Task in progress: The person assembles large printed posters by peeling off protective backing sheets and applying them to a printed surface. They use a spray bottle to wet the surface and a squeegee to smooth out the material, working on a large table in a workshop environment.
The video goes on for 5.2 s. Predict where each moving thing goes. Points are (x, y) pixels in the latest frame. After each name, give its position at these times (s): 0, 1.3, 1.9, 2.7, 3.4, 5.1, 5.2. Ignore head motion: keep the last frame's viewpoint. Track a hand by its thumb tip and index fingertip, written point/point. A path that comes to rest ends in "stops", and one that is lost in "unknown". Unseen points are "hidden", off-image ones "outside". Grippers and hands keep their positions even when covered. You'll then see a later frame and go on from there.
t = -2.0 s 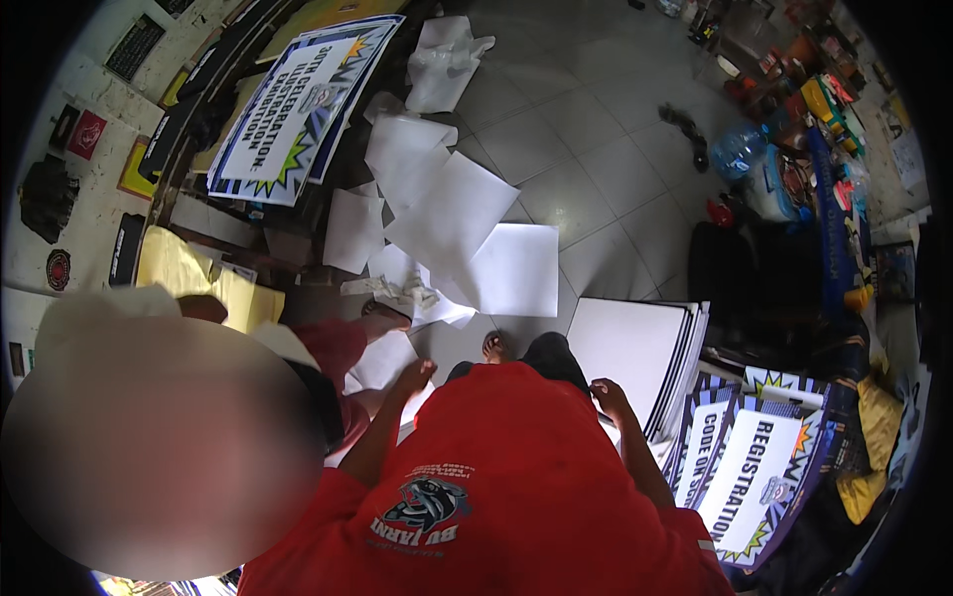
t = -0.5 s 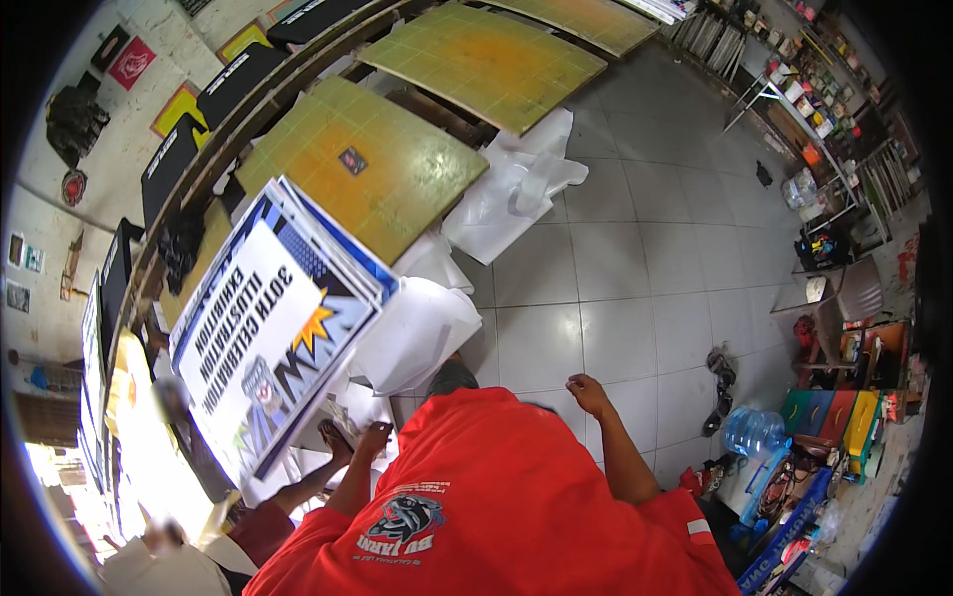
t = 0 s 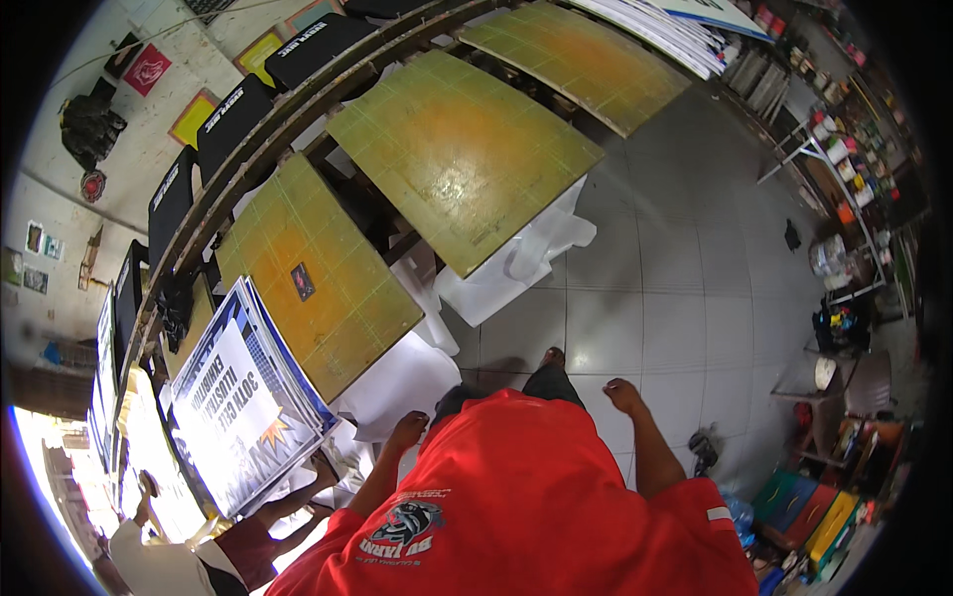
blue and white TCG Master 1-65 sign board: (718, 13) (718, 13) (718, 13) (718, 13) (718, 13) outside outside
left hand: (427, 417)/(426, 418) (432, 419)/(433, 424) (460, 375)/(459, 380) (553, 388)/(550, 394) (493, 453)/(486, 452) (547, 300)/(531, 299) (546, 296)/(531, 293)
right hand: (602, 389)/(608, 384) (570, 263)/(574, 267) (586, 259)/(586, 261) (587, 235)/(590, 233) (555, 305)/(557, 298) (692, 18)/(689, 20) (700, 24)/(697, 25)

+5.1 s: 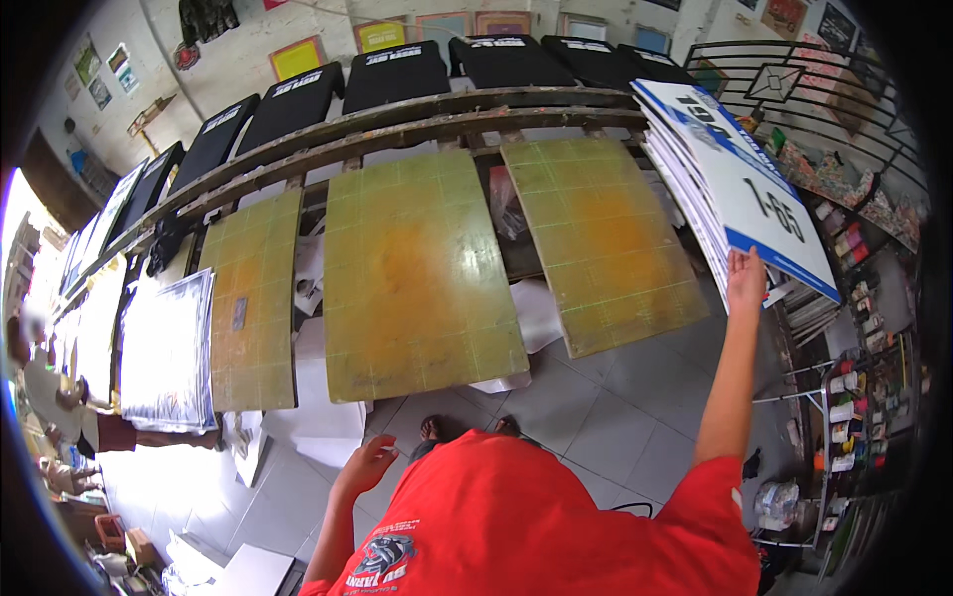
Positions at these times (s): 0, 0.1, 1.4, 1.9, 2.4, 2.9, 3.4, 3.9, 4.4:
blue and white TCG Master 1-65 sign board: (771, 206) (782, 210) (461, 283) (469, 275) (499, 275) (494, 271) (476, 272) stops
left hand: (401, 448)/(397, 435) (399, 446)/(396, 433) (373, 317)/(383, 307) (367, 361)/(350, 345) (366, 356)/(362, 337) (373, 363)/(353, 343) (349, 366)/(327, 349) (222, 417)/(201, 397) (206, 415)/(205, 407)
right hand: (764, 245)/(761, 243) (766, 260)/(762, 258) (550, 354)/(541, 353) (523, 358)/(516, 358) (515, 354)/(509, 355) (530, 357)/(519, 362) (548, 367)/(545, 382) (443, 402)/(447, 416) (413, 409)/(415, 421)

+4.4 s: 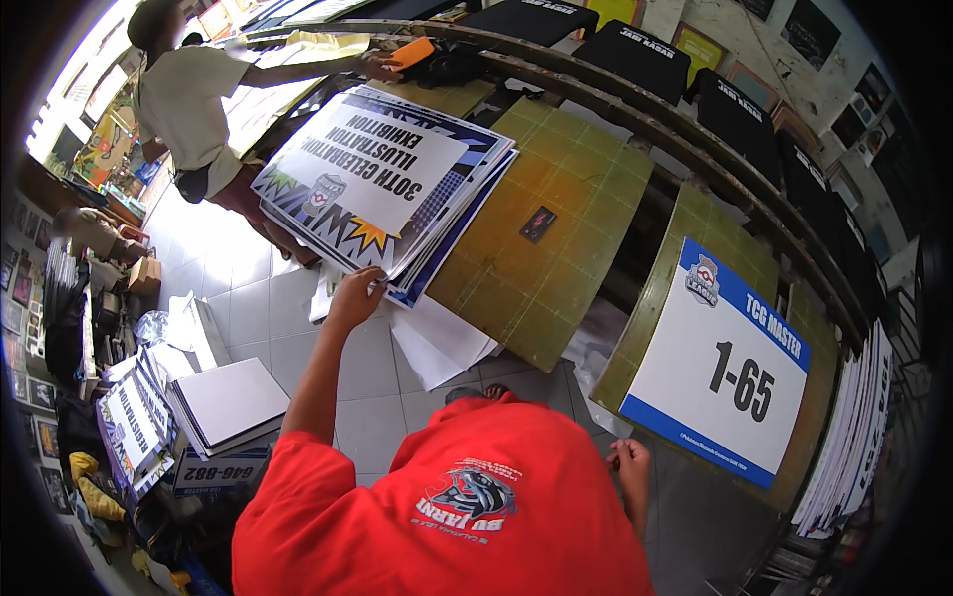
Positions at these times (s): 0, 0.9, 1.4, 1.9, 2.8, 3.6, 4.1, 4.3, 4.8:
30th Celebration Illustration Exhibition poster with white backing: (378, 170) (378, 174) (377, 173) (372, 171) (427, 216) (480, 286) (333, 273) (282, 252) (446, 244)
left hand: (381, 284)/(383, 273) (369, 266)/(365, 263) (395, 277)/(387, 255) (384, 257)/(379, 261) (485, 290)/(490, 282) (428, 286)/(431, 282) (97, 193)/(102, 186) unknown
right hand: (621, 441)/(612, 450) (591, 424)/(588, 426) (577, 434)/(576, 431) (575, 441)/(572, 438) (577, 405)/(581, 391) (625, 321)/(636, 311) (541, 379)/(545, 370) (489, 393)/(493, 386) (559, 313)/(555, 315)

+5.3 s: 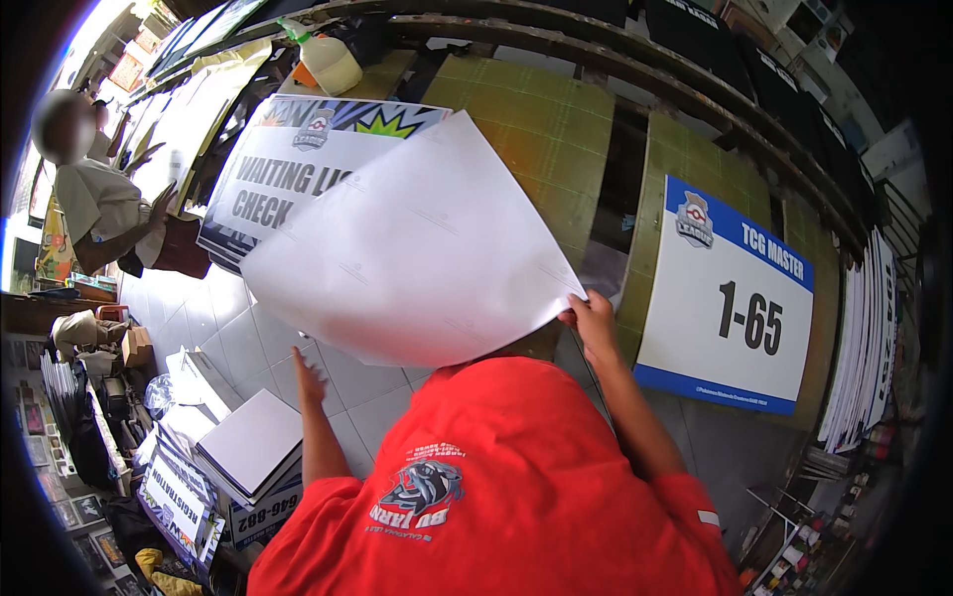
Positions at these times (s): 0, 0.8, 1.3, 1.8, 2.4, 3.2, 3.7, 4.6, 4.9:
30th Celebration Illustration Exhibition poster with white backing: (417, 250) (373, 227) (377, 195) stops
left hand: (296, 344)/(302, 352) (234, 274)/(236, 278) (432, 259)/(428, 228) (481, 275)/(488, 259) (483, 279)/(485, 283) (486, 283)/(488, 284) stops
right hand: (570, 296)/(571, 303) (528, 292)/(533, 286) (505, 285)/(510, 270) (495, 280)/(498, 265) (495, 283)/(496, 277) stops

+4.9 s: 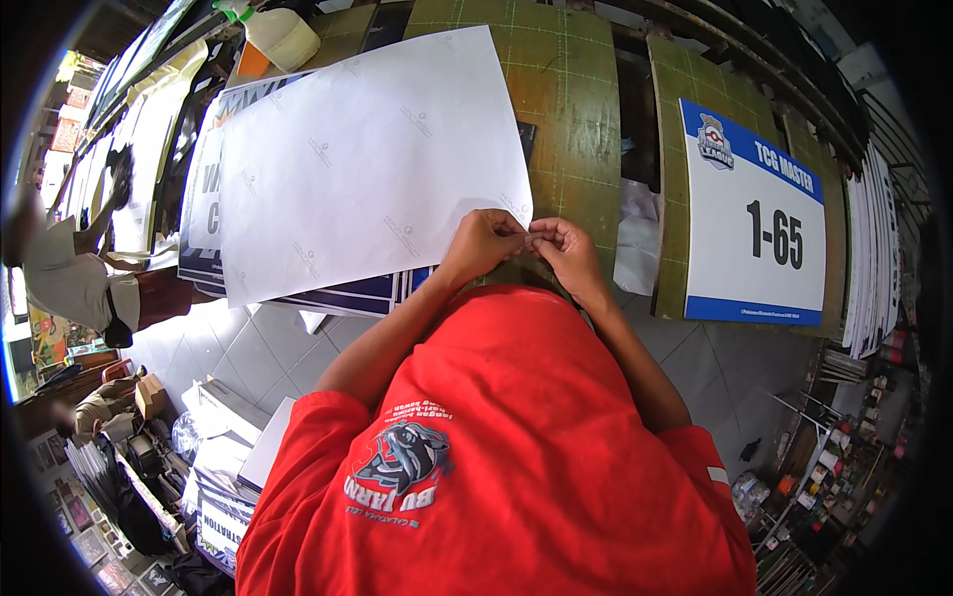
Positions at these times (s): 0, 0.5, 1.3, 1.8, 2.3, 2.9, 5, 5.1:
30th Celebration Illustration Exhibition poster with white backing: (374, 164) (373, 163) (373, 164) (373, 164) (370, 162) (370, 163) (348, 182) (352, 182)
left hand: (526, 238)/(519, 240) (526, 238)/(518, 241) (526, 237)/(519, 239) (524, 238)/(516, 239) (527, 239)/(520, 239) (518, 239)/(515, 241) (469, 267)/(464, 271) (474, 257)/(466, 262)
right hand: (536, 240)/(530, 229) (537, 240)/(530, 229) (537, 238)/(529, 229) (536, 241)/(529, 230) (538, 240)/(532, 222) (538, 240)/(543, 224) (504, 227)/(502, 195) (504, 227)/(502, 195)

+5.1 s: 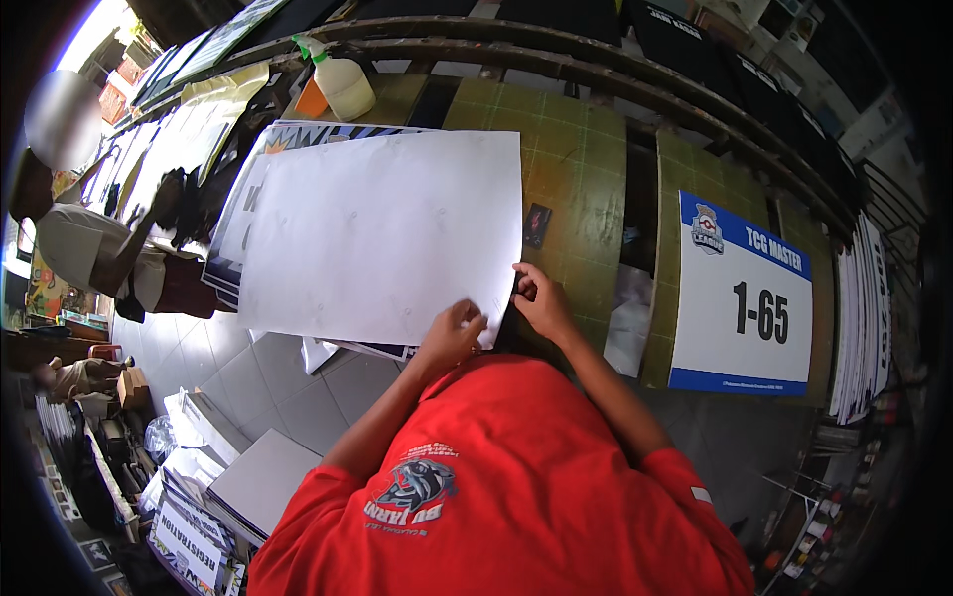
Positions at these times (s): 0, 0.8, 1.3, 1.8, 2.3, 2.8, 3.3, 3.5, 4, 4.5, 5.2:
30th Celebration Illustration Exhibition poster with white backing: (384, 235) (377, 243) (373, 247) (370, 248) (366, 251) (366, 253) (368, 255) (368, 256) (359, 256) stops
left hand: (482, 318)/(474, 322) (498, 277)/(491, 288) (495, 279)/(490, 288) (495, 286)/(501, 267) (501, 244)/(491, 244) (486, 240)/(485, 246) (498, 243)/(491, 255) (495, 242)/(489, 256) (493, 230)/(482, 219) (489, 190)/(487, 172) (483, 200)/(483, 175)
right hand: (511, 296)/(512, 267) (513, 297)/(512, 279) (517, 287)/(519, 276) (512, 257)/(514, 240) (510, 251)/(514, 240) (515, 254)/(518, 245) (510, 221)/(517, 223) (509, 206)/(513, 214) (508, 199)/(509, 204) (506, 191)/(504, 200) (503, 185)/(506, 194)

